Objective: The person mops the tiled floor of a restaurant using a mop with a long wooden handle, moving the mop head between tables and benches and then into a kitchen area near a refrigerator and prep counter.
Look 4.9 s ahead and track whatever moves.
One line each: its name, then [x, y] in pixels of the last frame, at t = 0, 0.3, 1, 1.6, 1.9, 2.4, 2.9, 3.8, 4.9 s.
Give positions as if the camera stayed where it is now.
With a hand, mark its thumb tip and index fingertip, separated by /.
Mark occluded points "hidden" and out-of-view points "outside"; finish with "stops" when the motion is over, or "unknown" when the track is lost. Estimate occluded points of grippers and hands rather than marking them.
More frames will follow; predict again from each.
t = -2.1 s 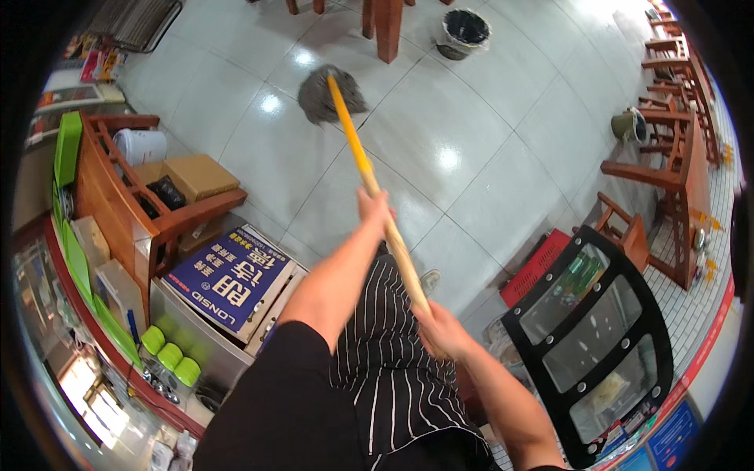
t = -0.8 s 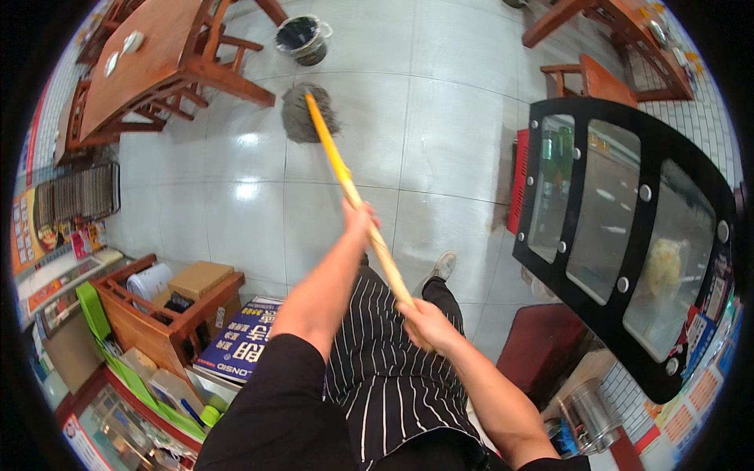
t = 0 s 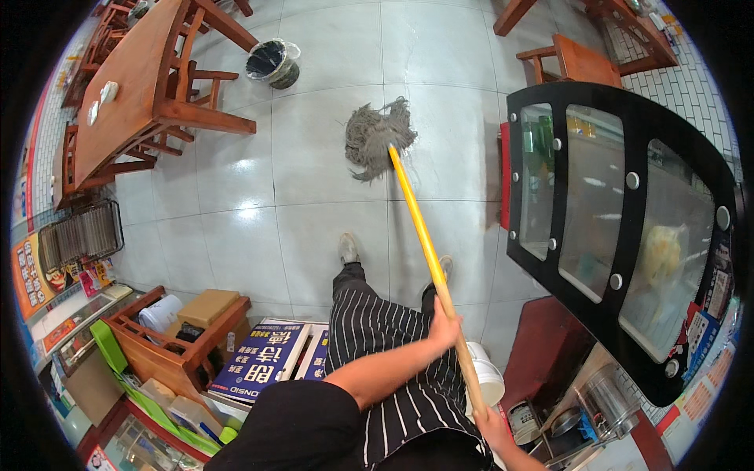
grey string mop with yellow wooden handle: [423, 235] [372, 116] [294, 90] [297, 9] [328, 31] [343, 41] [256, 46] [295, 0] outside
dark waste bin with plastic liner: [273, 64] [273, 64] [273, 64] [266, 58] [267, 57] [266, 102] stops
left hand: [459, 315]/[435, 295] [374, 264]/[359, 252] [324, 221]/[326, 211] [335, 57]/[342, 69] [362, 46]/[358, 59] [392, 54]/[387, 65] [291, 48]/[284, 65] [349, 4]/[337, 19] outside
right hand: [475, 413]/[477, 416] [413, 203]/[411, 219] [365, 212]/[372, 208] [375, 62]/[376, 60] [459, 63]/[459, 62] [524, 8]/[519, 7] [344, 1]/outside outside outside

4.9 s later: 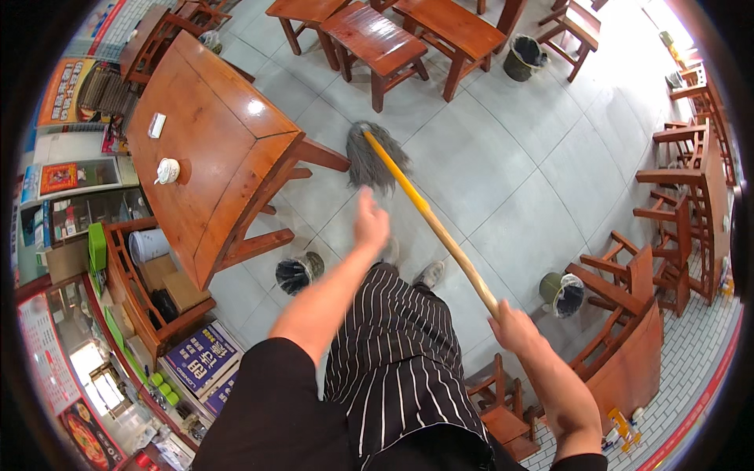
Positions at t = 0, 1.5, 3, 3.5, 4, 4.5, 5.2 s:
grey string mop with yellow wooden handle: [419, 203] [301, 92] [300, 74] [399, 154] [298, 75] [297, 75] [394, 152]
left hand: [379, 211]/[366, 189] [264, 129]/[244, 132] [271, 128]/[248, 130] [272, 126]/[248, 130] [272, 127]/[247, 130] [272, 127]/[248, 130] [263, 126]/[243, 132]
right hand: [492, 321]/[504, 314] [362, 129]/[376, 140] [357, 114]/[370, 129] [512, 247]/[514, 267] [339, 124]/[341, 138] [321, 125]/[324, 137] [510, 248]/[518, 253]

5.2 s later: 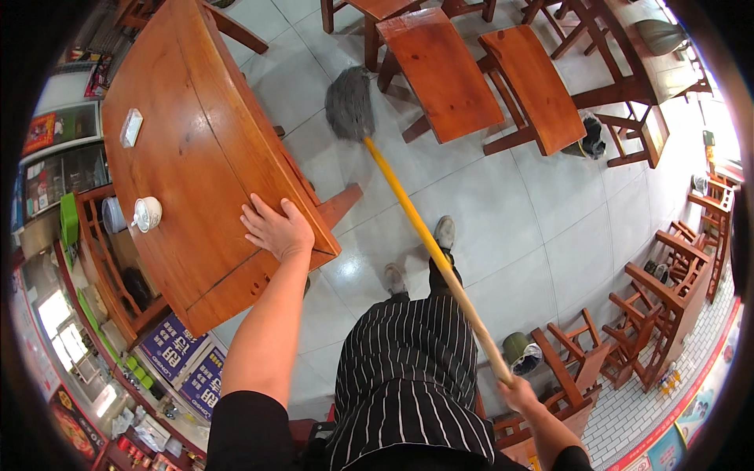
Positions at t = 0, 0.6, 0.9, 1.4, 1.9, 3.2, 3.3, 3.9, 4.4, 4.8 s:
grey string mop with yellow wooden handle: [424, 233] [365, 178] [304, 120] [459, 240] [375, 172] [373, 265] [366, 269] [444, 391] [460, 306] [452, 330]
left hand: [282, 200]/[252, 197] [285, 214]/[253, 207] [284, 211]/[254, 202] [282, 208]/[251, 202] [285, 206]/[254, 200] [396, 302]/[378, 274] [395, 301]/[373, 276] [446, 414]/[432, 398] [452, 316]/[443, 298] [446, 362]/[433, 344]
right hand: [499, 384]/[503, 382] [466, 285]/[478, 285] [373, 205]/[384, 211] [590, 336]/[593, 330] [501, 221]/[517, 220] [395, 369]/[395, 373] [391, 372]/[392, 374] outside [447, 415]/[436, 413] [435, 447]/[425, 448]

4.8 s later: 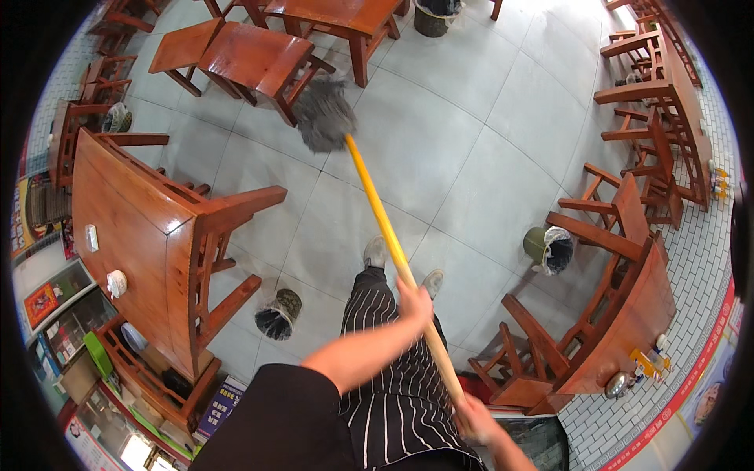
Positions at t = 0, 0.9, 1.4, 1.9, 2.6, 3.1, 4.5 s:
grey string mop with yellow wooden handle: [394, 245] [401, 144] [418, 221] [377, 131] [355, 177] [330, 81] [398, 148]
glossy red-brown wooden stool: [260, 65] [260, 65] [260, 65] [260, 65] [243, 81] [245, 91] [245, 91]
left hand: [422, 288]/[396, 276] [425, 181]/[409, 167] [452, 299]/[426, 281] [420, 172]/[414, 173] [393, 236]/[384, 229] [332, 204]/[330, 197] [412, 194]/[408, 192]
right hand: [458, 400]/[450, 406] [429, 271]/[429, 287] [459, 386]/[460, 396] [446, 277]/[457, 265] [418, 353]/[430, 341] [356, 158]/[366, 164] [434, 259]/[425, 266]

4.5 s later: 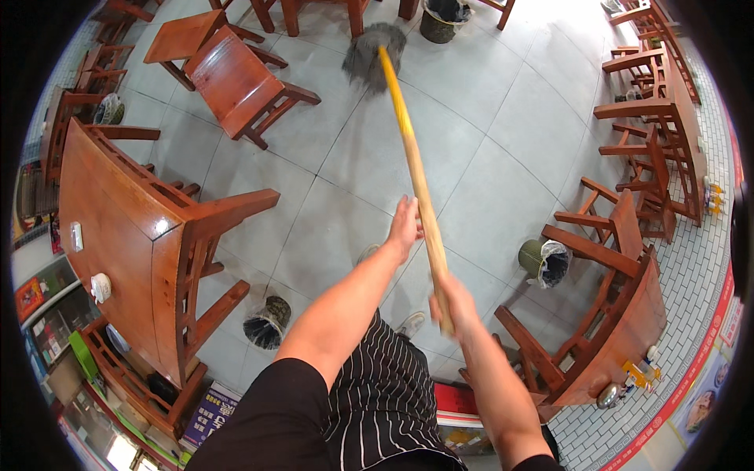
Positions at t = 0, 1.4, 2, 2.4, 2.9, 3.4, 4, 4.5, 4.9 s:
grey string mop with yellow wooden handle: [413, 159] [357, 339] [321, 349] [345, 397] [301, 404] [368, 427] [403, 369] [387, 348] [345, 389]
left hand: [422, 208]/[417, 205] [394, 353]/[372, 337] [356, 368]/[335, 348] [374, 415]/[370, 409] [316, 377]/[317, 377] [372, 439]/[368, 432] [323, 355]/[312, 335] [185, 328]/[158, 312] [190, 327]/[162, 315]
right hand: [445, 278]/[434, 285] [408, 436]/[410, 440] [369, 470]/[373, 470] outside outside outside [389, 411]/[381, 406] [376, 426]/[375, 428] [311, 463]/[308, 465]

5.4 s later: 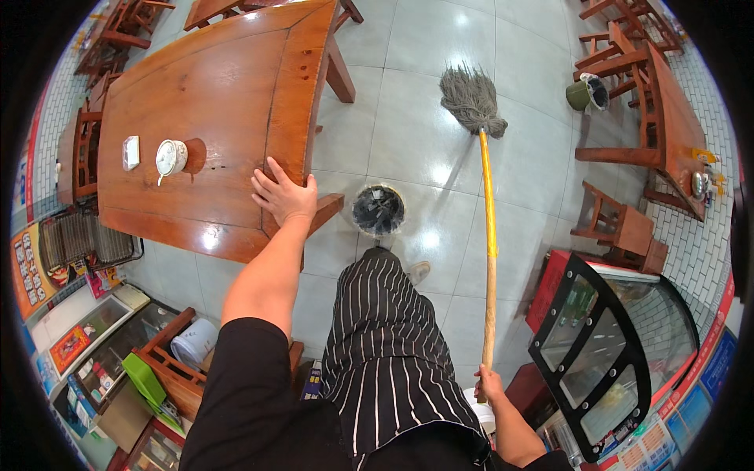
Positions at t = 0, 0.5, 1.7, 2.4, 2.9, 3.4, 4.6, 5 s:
grey string mop with yellow wooden handle: [491, 230] [488, 220] [392, 300] [420, 356] [483, 297] [493, 323] [590, 91] [603, 36]
left hand: [307, 176]/[268, 158] [310, 178]/[271, 160] [410, 315]/[392, 293] [409, 370]/[401, 348] [464, 315]/[460, 303] [472, 353]/[464, 345] [584, 142]/[575, 138] [605, 71]/[596, 68]
right hand: [480, 365]/[475, 376] [478, 362]/[473, 374] [399, 436]/[409, 435] outside [444, 372]/[435, 371] [467, 413]/[458, 409] [606, 175]/[598, 174] [626, 79]/[618, 79]

